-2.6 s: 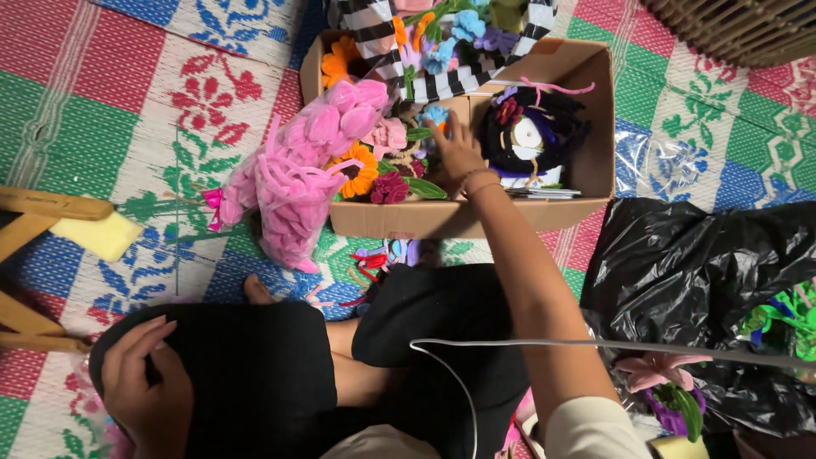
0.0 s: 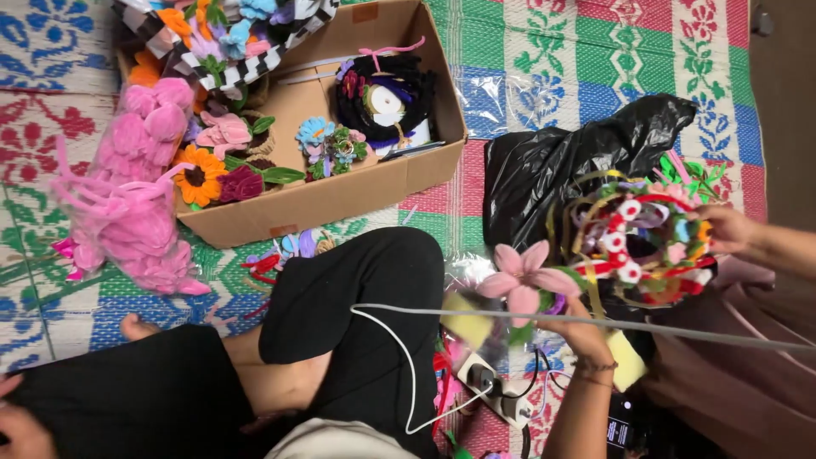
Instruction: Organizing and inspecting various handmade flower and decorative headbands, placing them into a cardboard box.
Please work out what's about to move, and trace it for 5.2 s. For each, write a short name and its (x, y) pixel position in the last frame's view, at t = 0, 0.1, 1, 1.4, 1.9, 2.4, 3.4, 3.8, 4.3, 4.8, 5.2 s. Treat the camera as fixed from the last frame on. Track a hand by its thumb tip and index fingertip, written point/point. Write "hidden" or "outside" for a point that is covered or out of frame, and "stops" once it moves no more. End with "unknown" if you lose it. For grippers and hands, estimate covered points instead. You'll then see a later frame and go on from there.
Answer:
pink lily in small pot: (525, 288) (526, 278) (310, 81) (275, 95) (291, 120) (272, 108) (260, 115) stops
bunch of decorated headbands: (637, 245) (637, 245) (637, 245) (637, 245) (637, 245) (637, 245) (637, 245) (532, 221) (584, 195) (411, 229) (362, 224)
red and white bunny-ear headband: (617, 242) (617, 242) (617, 242) (617, 242) (617, 242) (617, 242) (617, 242) (552, 236) (537, 245) (348, 273) (273, 271)
red and white flag headband: hidden hidden hidden hidden hidden hidden hidden hidden hidden (369, 350) (316, 338)
pastel flower crown with gold ribbon: hidden hidden hidden hidden hidden hidden hidden hidden hidden (430, 278) (374, 247)
orange flower crown with gold ribbon: (695, 242) (695, 242) (695, 242) (695, 242) (695, 242) (695, 242) (695, 242) (540, 244) (500, 272) (426, 324) (362, 307)
right hand: (533, 321)/(538, 282) (540, 315)/(528, 275) (338, 121)/(335, 82) (319, 106)/(311, 73) (315, 134)/(304, 110) (298, 127)/(283, 108) (531, 262)/(595, 262) (538, 252)/(558, 245) (583, 272)/(587, 255) (411, 307)/(394, 292) (362, 292)/(361, 283)

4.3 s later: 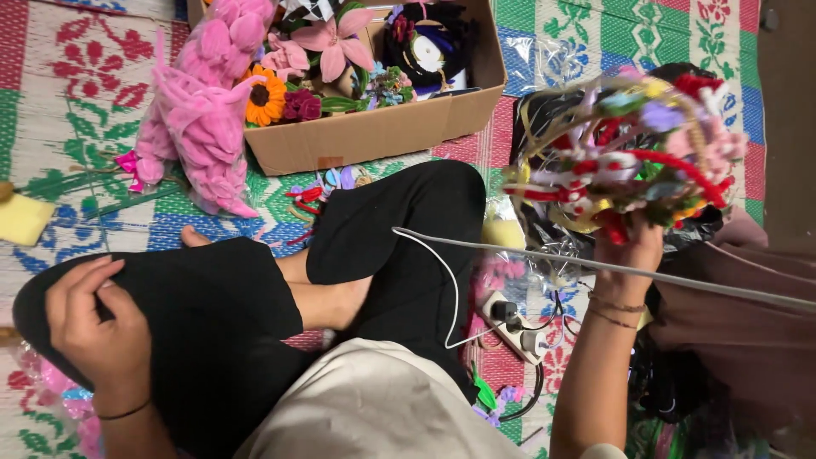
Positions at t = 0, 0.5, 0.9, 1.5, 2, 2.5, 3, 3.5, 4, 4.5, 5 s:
bunch of decorated headbands: (625, 156) (446, 198) (389, 197) (321, 246) (339, 282) (334, 307) (317, 336) (314, 307) (304, 322) (274, 330) (274, 330)
red and white bunny-ear headband: (599, 172) (430, 181) (355, 180) (292, 241) (317, 286) (331, 296) (338, 314) (359, 303) (384, 240) (338, 283) (329, 286)
red and white flag headband: hidden (446, 254) (399, 240) (344, 291) (367, 342) (350, 356) (325, 312) stops
pastel flower crown with gold ribbon: hidden (494, 202) (444, 171) (372, 216) (389, 271) (380, 278) (376, 279) hidden hidden hidden hidden
orange flower crown with gold ribbon: (551, 210) (496, 242) (430, 228) (369, 277) (395, 321) (364, 347) hidden hidden hidden hidden hidden
left hand: (105, 286)/(115, 268) (120, 287)/(126, 271) (362, 286)/(349, 237) (414, 420)/(423, 411) (351, 350)/(365, 337) (325, 290)/(321, 269) (336, 287)/(329, 256) (327, 287)/(329, 274) (361, 309)/(352, 261) (313, 282)/(329, 268) (302, 282)/(318, 294)
right hand: (638, 207)/(641, 193) (475, 231)/(453, 225) (427, 218)/(419, 218) (364, 265)/(358, 264) (373, 320)/(366, 317) (409, 347)/(403, 330) (396, 280)/(387, 268) (445, 264)/(429, 251) (508, 233)/(494, 210) (436, 238)/(395, 224) (396, 236)/(398, 230)

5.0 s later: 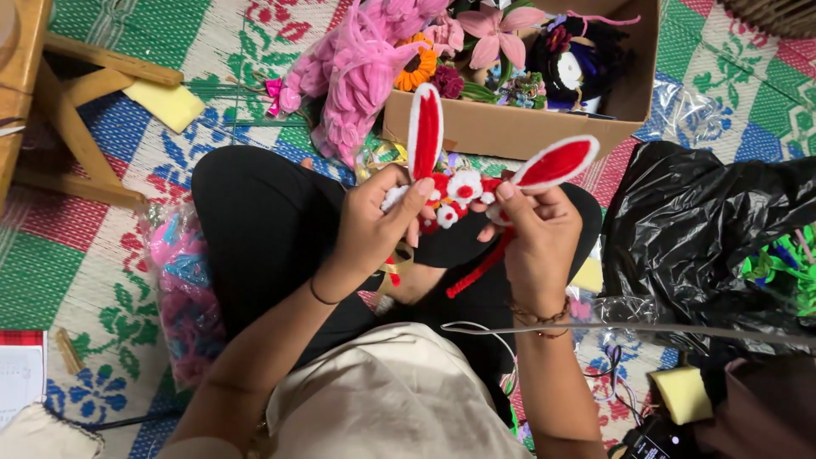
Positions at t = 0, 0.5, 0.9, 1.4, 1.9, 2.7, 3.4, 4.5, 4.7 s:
red and white bunny-ear headband: (462, 187) (456, 177) (451, 176) (442, 177) (371, 178) (265, 184) stops
red and white flag headband: (441, 217) (441, 217) (441, 217) (441, 217) (441, 217) (412, 216) (427, 179) (460, 189) (450, 201)
left hand: (429, 183)/(429, 204) (421, 168)/(423, 190) (415, 169)/(417, 189) (404, 170)/(406, 186) (327, 175)/(339, 179) (225, 194)/(196, 181) (291, 202)/(290, 183) (418, 224)/(424, 188) (419, 218)/(420, 181)
right hand: (509, 189)/(509, 187) (497, 188)/(510, 163) (491, 187)/(505, 176) (520, 185)/(494, 163) (478, 191)/(471, 168) (438, 237)/(438, 177) (476, 183)/(471, 166) (519, 186)/(505, 171) (503, 196)/(501, 174)

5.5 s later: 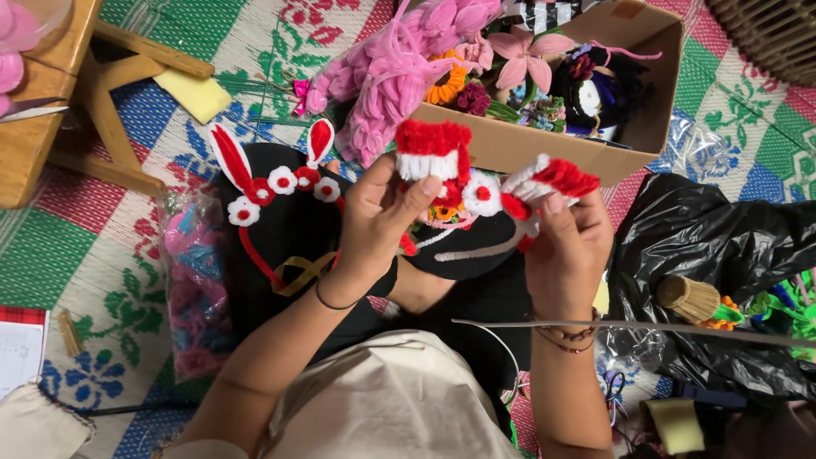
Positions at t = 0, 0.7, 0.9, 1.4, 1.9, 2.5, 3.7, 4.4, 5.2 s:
bunch of decorated headbands: (441, 214) (441, 214) (441, 214) (441, 214) (441, 214) (441, 214) (416, 190) (425, 189) (444, 199)
red and white flag headband: (482, 191) (475, 203) (470, 201) (448, 174) (362, 145) (208, 166) (267, 164) stops
plain pink headband: hidden hidden hidden hidden hidden (416, 177) (416, 177) (460, 181) (471, 159)
orange flower crown with gold ribbon: (445, 213) (445, 213) (445, 213) (445, 213) (445, 213) (445, 213) (438, 200) (429, 194) (423, 228)
left hand: (436, 179)/(434, 173) (419, 178)/(418, 161) (418, 177)/(416, 157) (391, 156)/(393, 140) (336, 210)/(309, 146) (222, 219)/(191, 182) (271, 216)/(259, 185) (322, 223)/(328, 206) (435, 181)/(441, 163)
right hand: (557, 199)/(554, 177) (530, 199)/(552, 181) (526, 198)/(549, 191) (519, 200)/(525, 159) (443, 191)/(451, 159) (317, 198)/(317, 168) (431, 221)/(436, 212) (490, 182)/(487, 184) (525, 179)/(529, 173)

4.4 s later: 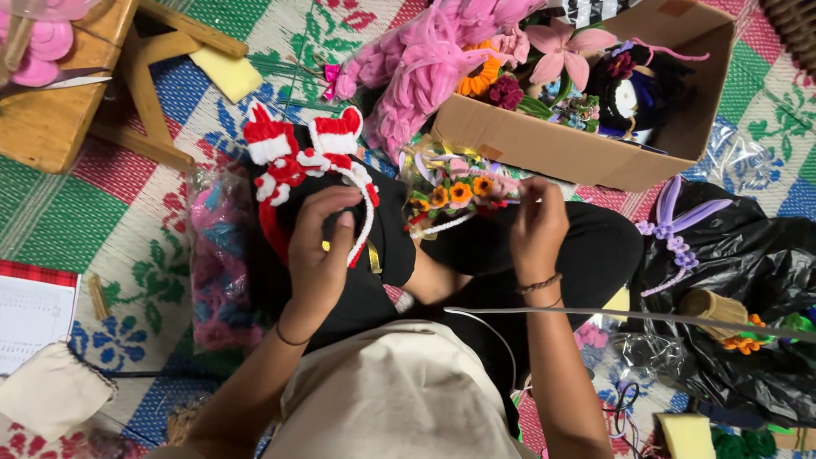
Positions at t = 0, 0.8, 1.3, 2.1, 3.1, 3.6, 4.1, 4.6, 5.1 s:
bunch of decorated headbands: (456, 189) (475, 200) (439, 186) (440, 191) (470, 202) stops
plain pink headband: (491, 182) (506, 161) (418, 124) (408, 85) (426, 112) (460, 158) (412, 49) (430, 57) (334, 3)
pastel flower crown with gold ribbon: hidden hidden hidden (449, 170) (503, 225) (506, 204) (482, 114) (477, 109) (421, 63)
orange flower crown with gold ribbon: (459, 194) (451, 228) (450, 230) (448, 231) (445, 244) (445, 244) (445, 244) (513, 255) (508, 285)
left hand: (350, 215)/(358, 198) (469, 182)/(476, 163) (344, 132)/(370, 126) (322, 136)/(345, 116) (450, 211)/(461, 197) (453, 197)/(472, 186) (415, 121)/(436, 108) (407, 116)/(433, 105) (335, 77)/(368, 72)
right hand: (524, 186)/(521, 187) (562, 186)/(568, 180) (464, 183)/(467, 168) (465, 205)/(470, 180) (554, 198)/(557, 191) (552, 200)/(534, 193) (492, 213)/(491, 194) (561, 201)/(546, 218) (548, 224)/(539, 237)

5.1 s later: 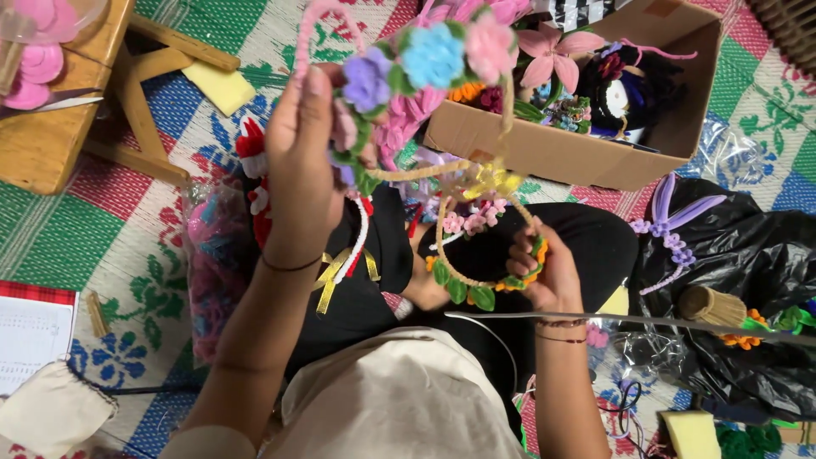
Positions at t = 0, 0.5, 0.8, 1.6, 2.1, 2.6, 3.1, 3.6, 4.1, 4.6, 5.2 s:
plain pink headband: (319, 10) (307, 60) (282, 55) (207, 63) (356, 74) (418, 105) (435, 121) (444, 99) (422, 108) (438, 124) (408, 85)
pastel flower crown with gold ribbon: (405, 66) (227, 102) (183, 96) (158, 104) (438, 99) (495, 150) (507, 156) (499, 137) (473, 131) (484, 176) (463, 134)
orange flower crown with gold ribbon: (500, 283) (487, 285) (509, 286) (501, 275) (521, 269) (518, 219) (515, 203) (499, 181) (482, 174) (472, 157) (458, 111)
left hand: (319, 81)/(353, 76) (131, 19)/(188, 10) (117, 23)/(139, 20) (47, 31)/(98, 9) (391, 134)/(400, 96) (450, 186)/(461, 144) (491, 289)/(482, 156) (465, 240)/(464, 136) (416, 178)/(438, 126) (389, 148)/(451, 158) (423, 188)/(426, 154)
right hand: (540, 223)/(532, 236) (571, 237)/(550, 262) (609, 278)/(582, 293) (518, 223)/(504, 244) (596, 187)/(560, 172) (604, 159)/(575, 147) (603, 152)/(584, 148) (578, 161)/(566, 123) (567, 183)/(564, 170) (571, 159)/(567, 157) (567, 163)/(556, 148)

